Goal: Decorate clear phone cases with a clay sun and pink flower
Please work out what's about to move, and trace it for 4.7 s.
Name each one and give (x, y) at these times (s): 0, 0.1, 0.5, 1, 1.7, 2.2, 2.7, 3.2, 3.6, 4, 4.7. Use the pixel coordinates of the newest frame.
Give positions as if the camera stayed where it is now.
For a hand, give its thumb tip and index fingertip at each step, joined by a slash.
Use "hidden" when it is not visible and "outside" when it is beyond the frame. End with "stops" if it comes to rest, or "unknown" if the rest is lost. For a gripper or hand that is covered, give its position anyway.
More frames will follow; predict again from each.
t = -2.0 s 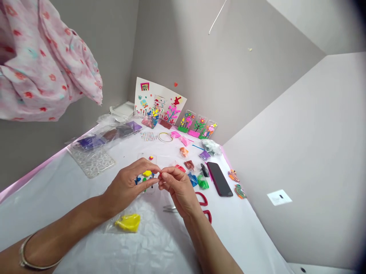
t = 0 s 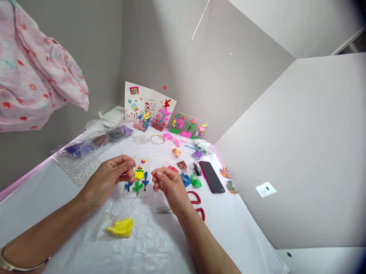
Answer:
left hand: (138, 161)/(134, 169) (136, 158)/(130, 171) (136, 158)/(135, 157) (146, 135)/(138, 142) (144, 148)/(141, 154) (143, 152)/(140, 158) (138, 155)/(140, 158) (139, 156)/(140, 160) (140, 156)/(140, 160) (139, 157)/(140, 160) (141, 155)/(142, 153)
right hand: (156, 171)/(151, 175) (156, 171)/(151, 175) (156, 170)/(152, 175) (155, 166)/(153, 174) (155, 168)/(151, 182) (155, 168)/(151, 183) (154, 171)/(150, 184) (154, 170)/(149, 184) (153, 171)/(148, 184) (153, 172)/(149, 184) (158, 166)/(158, 173)

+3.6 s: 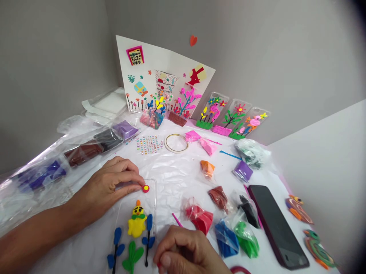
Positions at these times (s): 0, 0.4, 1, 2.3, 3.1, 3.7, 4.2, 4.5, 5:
small red clay lump: hidden (160, 267) (168, 248) hidden hidden hidden hidden hidden hidden
thin red clay strip: hidden hidden hidden hidden hidden hidden (141, 186) (142, 194) (145, 195)
left hand: (141, 185)/(144, 186) (140, 185)/(143, 186) (141, 190)/(145, 181) (149, 191)/(158, 191) (142, 176)/(131, 195) (140, 183)/(132, 191) (138, 188)/(139, 188) (137, 195)/(143, 195) (139, 198)/(145, 198)
right hand: (157, 256)/(149, 269) (158, 258)/(150, 269) (169, 259)/(170, 245) outside outside outside outside/(158, 273) outside/(158, 273) outside

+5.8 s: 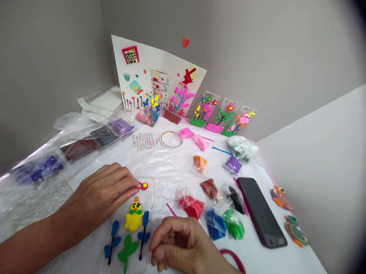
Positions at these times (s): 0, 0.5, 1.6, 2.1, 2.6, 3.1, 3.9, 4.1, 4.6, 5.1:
thin red clay strip: hidden hidden hidden hidden hidden hidden hidden (136, 163) (141, 170) (144, 178)
left hand: (137, 189)/(139, 189) (154, 230)/(161, 225) (141, 195)/(143, 197) (137, 184)/(140, 183) (130, 173)/(135, 179) (127, 164)/(116, 192) (130, 165)/(122, 176) (138, 158)/(128, 167) (143, 166)/(140, 171) (147, 174)/(144, 180)
right hand: (151, 265)/(149, 254) (162, 233)/(159, 217) (147, 269)/(150, 240) (149, 264)/(151, 245) (149, 258)/(153, 245) (149, 257)/(153, 246) (148, 258)/(152, 248) (147, 260)/(151, 248) (148, 250)/(151, 246) (148, 250)/(150, 247)

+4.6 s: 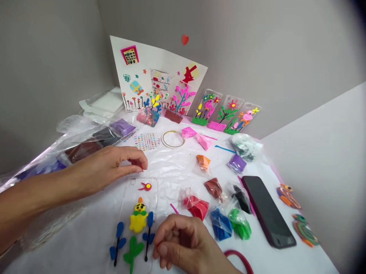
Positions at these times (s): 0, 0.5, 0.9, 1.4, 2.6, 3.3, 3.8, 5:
small red clay lump: hidden hidden hidden hidden (170, 230) (179, 236) hidden hidden
thin red clay strip: (144, 170) (147, 179) (147, 180) (147, 182) hidden hidden hidden hidden
left hand: (145, 167)/(143, 171) (149, 175)/(147, 180) (150, 175)/(147, 182) (149, 176)/(147, 185) (156, 176)/(158, 178) (168, 227)/(181, 236) (153, 205)/(160, 217) (151, 177)/(166, 183)
right hand: (153, 252)/(155, 247) (153, 252)/(155, 248) (152, 255)/(155, 249) (153, 253)/(155, 249) (169, 231)/(164, 231) (176, 249)/(178, 204) (155, 230)/(162, 199) (174, 193)/(175, 200)

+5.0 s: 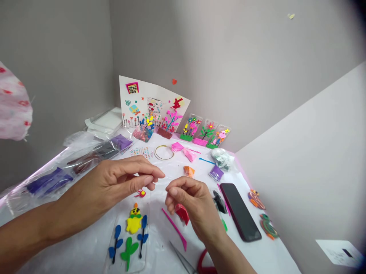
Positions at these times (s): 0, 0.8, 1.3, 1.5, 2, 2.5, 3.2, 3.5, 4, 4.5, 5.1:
thin red clay strip: hidden hidden hidden (149, 185) (151, 187) (154, 188) (158, 189) (159, 187) (160, 187) (158, 189) (158, 190)
left hand: (153, 177)/(163, 181) (155, 175)/(145, 187) (157, 181)/(152, 190) (156, 176)/(138, 193) (158, 176)/(143, 193) (159, 186)/(154, 195) (160, 190)/(163, 191) (157, 188)/(161, 193) (156, 186)/(157, 192) (157, 188)/(155, 194) (154, 190)/(156, 192)
right hand: (167, 187)/(168, 194) (164, 186)/(163, 184) (165, 185)/(165, 186) (166, 185)/(165, 188) (167, 184)/(165, 189) (163, 183)/(161, 193) (160, 189)/(159, 195) (161, 187)/(160, 193) (162, 183)/(164, 192) (157, 187)/(157, 196) (160, 185)/(159, 194)

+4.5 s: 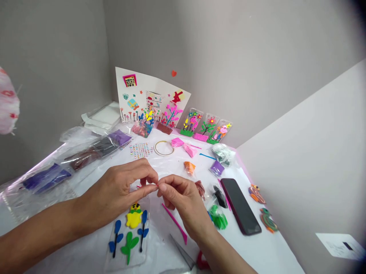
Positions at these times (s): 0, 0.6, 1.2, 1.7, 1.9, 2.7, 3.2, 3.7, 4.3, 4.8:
thin red clay strip: (157, 185) (158, 186) (157, 185) (157, 184) (157, 185) (157, 181) (147, 184) stops
left hand: (156, 184)/(155, 189) (153, 185)/(155, 187) (153, 182)/(153, 189) (153, 182)/(155, 188) (154, 183)/(155, 188) (141, 174)/(143, 178) (138, 174)/(138, 178) stops
right hand: (156, 182)/(156, 192) (159, 181)/(158, 190) (157, 182)/(158, 190) (156, 184)/(157, 186) (154, 184)/(158, 189) (156, 181)/(158, 184) (151, 183)/(146, 184) (150, 184)/(145, 184) (149, 185)/(145, 185) (150, 183)/(150, 185)

